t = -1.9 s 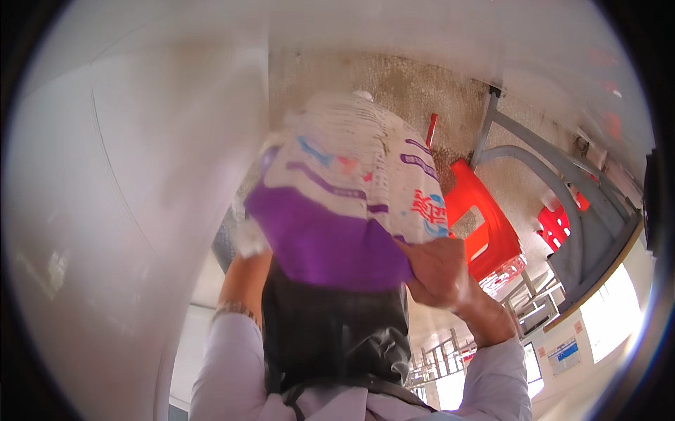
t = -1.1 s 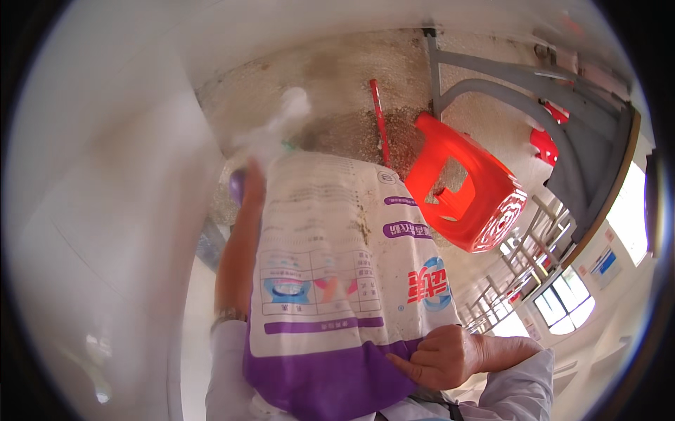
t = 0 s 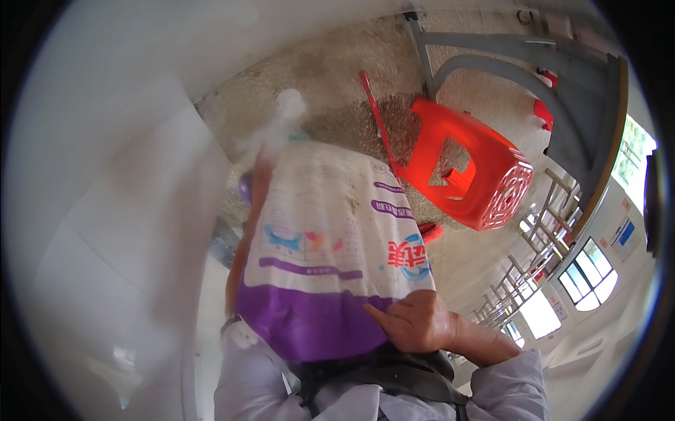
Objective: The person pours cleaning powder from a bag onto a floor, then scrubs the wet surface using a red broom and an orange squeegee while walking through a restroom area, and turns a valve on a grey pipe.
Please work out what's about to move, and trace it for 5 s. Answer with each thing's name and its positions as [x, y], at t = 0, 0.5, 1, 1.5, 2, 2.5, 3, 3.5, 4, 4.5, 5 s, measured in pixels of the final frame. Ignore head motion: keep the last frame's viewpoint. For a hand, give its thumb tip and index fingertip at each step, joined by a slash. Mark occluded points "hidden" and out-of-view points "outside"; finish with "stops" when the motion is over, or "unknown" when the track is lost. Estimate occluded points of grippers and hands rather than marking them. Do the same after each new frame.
purple and white detergent bag: [330, 247] [316, 224] [294, 225] [285, 235] [271, 244] [268, 245] [265, 238] [259, 237] [265, 225] stops
clear plastic bag with green print: [272, 140] [273, 143] [263, 154] [265, 158] [267, 163] [266, 166] [275, 165] [278, 171] [287, 160] [282, 156] [299, 153]
left hand: [264, 155]/[273, 152] [263, 177]/[263, 177] [255, 203]/[249, 179] [246, 212]/[247, 191] [228, 220]/[230, 211] [225, 224]/[226, 213] [228, 204]/[233, 186] [258, 163]/[257, 156] [273, 150]/[272, 150] [278, 167]/[269, 164] [299, 145]/[297, 150]
right hand: [395, 327]/[373, 307] [342, 293]/[333, 275] [293, 281]/[287, 265] [334, 181]/[335, 179] [320, 188]/[324, 189] [306, 194]/[304, 195] [299, 201]/[296, 197] [292, 204]/[293, 200] [289, 203]/[292, 198] stops

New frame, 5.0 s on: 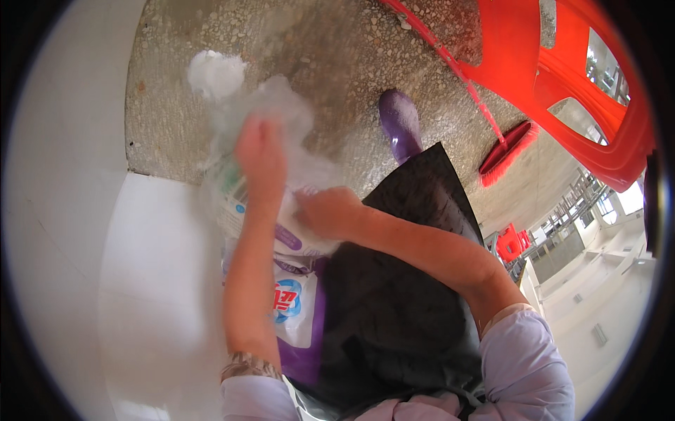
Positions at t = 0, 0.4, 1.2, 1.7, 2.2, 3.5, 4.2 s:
purple and white detergent bag: [295, 268] [283, 261] [295, 266] [298, 260] [302, 256] [317, 229] [329, 203]
clear plastic bag with green print: [280, 132] [277, 124] [275, 141] [279, 159] [275, 185] [285, 199] [283, 180]
left hand: [270, 120]/[274, 128] [252, 161]/[250, 135] [270, 189]/[259, 167] [225, 221]/[208, 198] [234, 275]/[233, 261] [269, 260]/[259, 252] [222, 290]/[221, 282]
right hand: [303, 219]/[309, 199] [299, 206]/[296, 166] [307, 177]/[310, 164] [340, 151]/[330, 133] [359, 172]/[350, 165] [365, 229]/[372, 223] [460, 189]/[480, 179]

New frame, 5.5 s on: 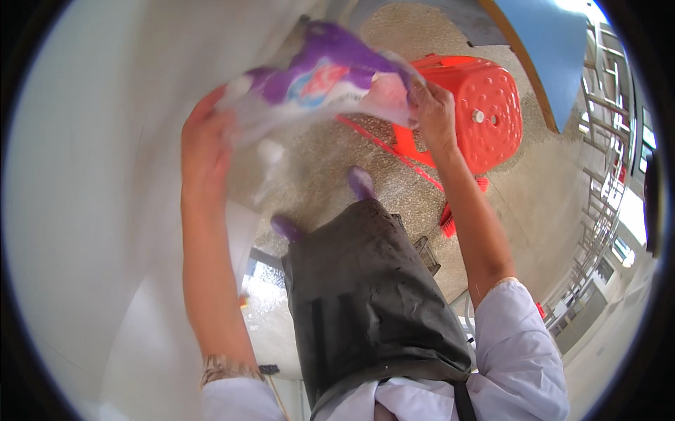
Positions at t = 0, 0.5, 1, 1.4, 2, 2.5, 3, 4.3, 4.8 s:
purple and white detergent bag: [322, 76] [333, 66] stops
clear plastic bag with green print: [311, 105] [333, 97] stops
red broom: [406, 161] [406, 161] [390, 154] [399, 213] [434, 329] [345, 392] [325, 301] [356, 402] [358, 343]
left hand: [227, 113]/[224, 92] [257, 200]/[263, 190] [302, 224]/[308, 222] [344, 221]/[316, 187] outside outside [358, 402]/[363, 398] outside outside
right hand: [412, 83]/[405, 95] [373, 133]/[377, 117] [369, 150]/[374, 142] [396, 204]/[399, 204] [419, 327]/[430, 320] [347, 374]/[347, 368] [309, 258]/[310, 257] [339, 390]/[341, 389] [349, 327]/[350, 325]

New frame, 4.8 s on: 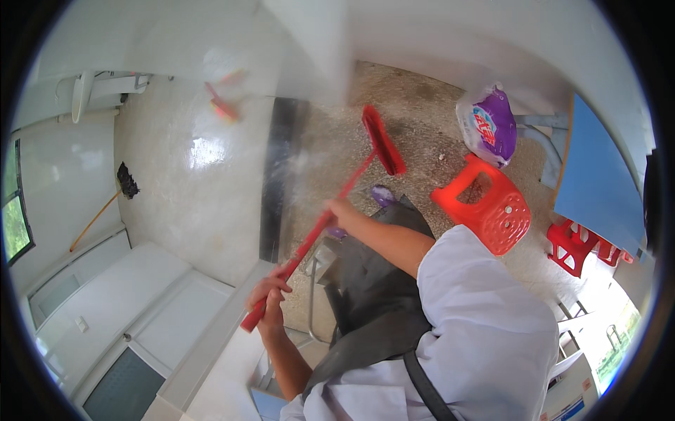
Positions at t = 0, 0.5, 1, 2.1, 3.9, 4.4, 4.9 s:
red broom: [329, 214] [246, 231] [215, 258] [209, 250] [277, 222] [412, 207] [446, 171]
left hand: [276, 288]/[281, 297] [209, 280]/[211, 288] [222, 331]/[215, 332] [231, 292]/[222, 298] unknown
right hand: [323, 204]/[323, 205] [254, 221]/[253, 219] [218, 237]/[220, 237] [206, 225]/[211, 230] [284, 225]/[287, 224] [449, 229]/[441, 216] [471, 217]/[470, 217]

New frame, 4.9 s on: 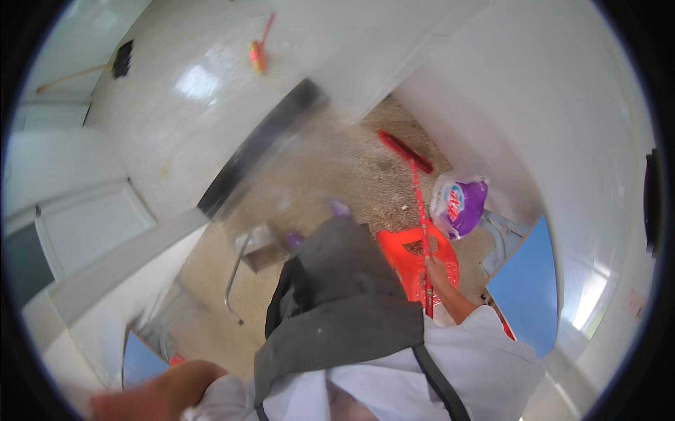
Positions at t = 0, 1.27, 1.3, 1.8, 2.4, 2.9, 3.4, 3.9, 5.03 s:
red broom: [422, 216] [313, 256] [318, 256] [283, 232] [276, 218] [247, 177] [163, 193] [192, 250] [158, 197]
long-handled metal dustpan: [256, 253] [256, 253] [256, 253] [255, 254] [264, 279] [253, 284] stops
left hand: [117, 403]/[72, 380] [235, 310]/[237, 309] [234, 310]/[235, 309] [242, 305]/[243, 307] [239, 326]/[237, 326] [223, 299]/[220, 297] [173, 215]/[190, 211] [204, 312]/[211, 305] [160, 235]/[166, 235]
right hand: [425, 259]/[423, 259] [343, 286]/[338, 268] [349, 286]/[344, 268] [294, 244]/[289, 228] [295, 235]/[295, 227] [283, 193]/[278, 179] [180, 202]/[186, 199] [206, 263]/[211, 265] [170, 206]/[173, 208]

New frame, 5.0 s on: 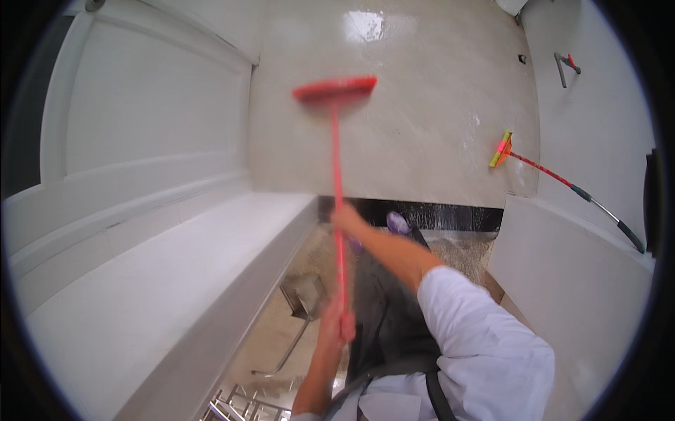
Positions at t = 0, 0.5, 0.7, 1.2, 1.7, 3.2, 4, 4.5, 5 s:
red broom: [339, 208] [347, 203] [362, 194] [390, 150] [330, 181] [350, 54] [402, 13] [341, 24] outside
left hand: [339, 301]/[345, 303] [333, 297]/[340, 293] [348, 294]/[355, 288] [377, 238]/[382, 235] [321, 303]/[327, 299] [308, 109]/[317, 113] [338, 8]/[346, 17] outside/[243, 2] outside
right hand: [332, 219]/[334, 224] [341, 211]/[341, 214] [351, 205]/[353, 211] [373, 169]/[374, 175] [312, 214]/[315, 220] [349, 73]/[350, 79] [392, 35]/[391, 41] [310, 35]/[310, 39] outside/[354, 0]

